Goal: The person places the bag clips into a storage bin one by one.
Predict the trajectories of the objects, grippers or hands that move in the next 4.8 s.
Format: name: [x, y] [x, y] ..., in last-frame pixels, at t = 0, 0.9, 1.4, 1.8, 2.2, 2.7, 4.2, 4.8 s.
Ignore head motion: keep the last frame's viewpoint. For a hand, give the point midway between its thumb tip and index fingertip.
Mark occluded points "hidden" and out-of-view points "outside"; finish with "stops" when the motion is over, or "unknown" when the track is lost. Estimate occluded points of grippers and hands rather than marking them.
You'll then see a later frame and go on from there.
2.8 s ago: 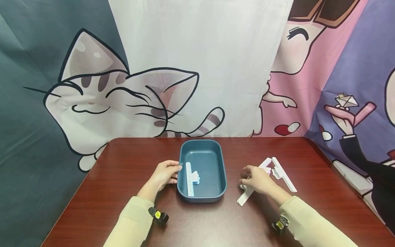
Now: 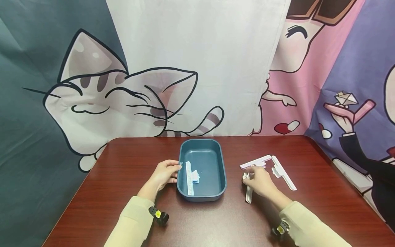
piano-key patterned bag clip: [249, 187] [252, 182] [254, 182] [255, 182] [255, 182] [254, 182] [248, 179] [247, 178]
right hand: [246, 177] [254, 174] [256, 172] [256, 177] [258, 178] [258, 178] [254, 176] [252, 175]

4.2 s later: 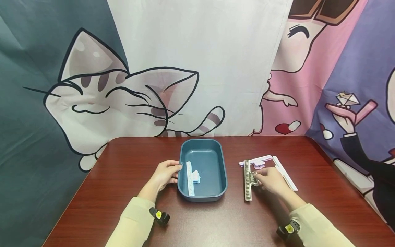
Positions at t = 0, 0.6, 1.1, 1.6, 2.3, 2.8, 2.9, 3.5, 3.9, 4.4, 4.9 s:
piano-key patterned bag clip: [249, 180] [248, 179] [245, 180] [243, 178] [242, 175] [240, 174] [240, 174] [238, 171] [237, 170] [235, 168] [232, 166]
right hand: [255, 176] [253, 176] [252, 175] [251, 174] [249, 172] [247, 168] [247, 168] [246, 166] [244, 164] [242, 162] [239, 159]

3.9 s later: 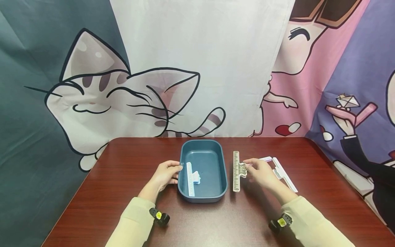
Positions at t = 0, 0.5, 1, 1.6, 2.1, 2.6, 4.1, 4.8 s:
piano-key patterned bag clip: [238, 171] [235, 169] [233, 166] [229, 165] [225, 165] [222, 167] [211, 168] [209, 170]
right hand: [245, 165] [243, 163] [239, 160] [235, 159] [231, 159] [228, 158] [214, 160] [212, 161]

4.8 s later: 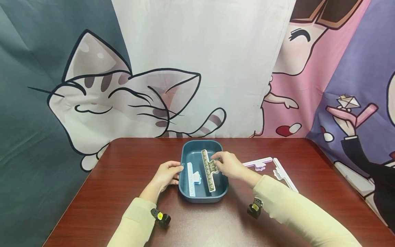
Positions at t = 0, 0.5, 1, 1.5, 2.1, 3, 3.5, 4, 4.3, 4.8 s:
piano-key patterned bag clip: [209, 170] [207, 172] [206, 173] [205, 175] [203, 176] [203, 177] stops
right hand: [212, 161] [210, 163] [208, 165] [207, 166] [206, 168] [206, 167] [204, 170] [203, 171] stops

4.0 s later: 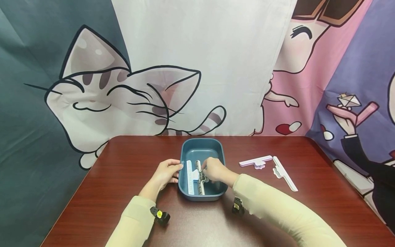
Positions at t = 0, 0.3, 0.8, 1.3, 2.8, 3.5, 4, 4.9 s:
right hand: [203, 170] [203, 172] [202, 172] [203, 173] [204, 167] [207, 165] [210, 163] [214, 162]

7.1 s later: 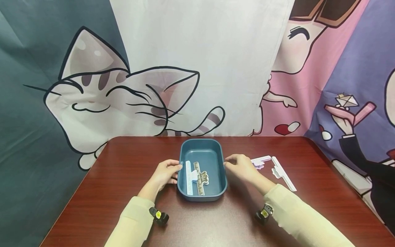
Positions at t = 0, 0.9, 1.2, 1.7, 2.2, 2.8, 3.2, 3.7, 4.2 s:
right hand: [225, 162] [228, 164] [230, 165] [232, 164] [235, 163] [239, 161] [243, 160] [249, 158] [253, 157]

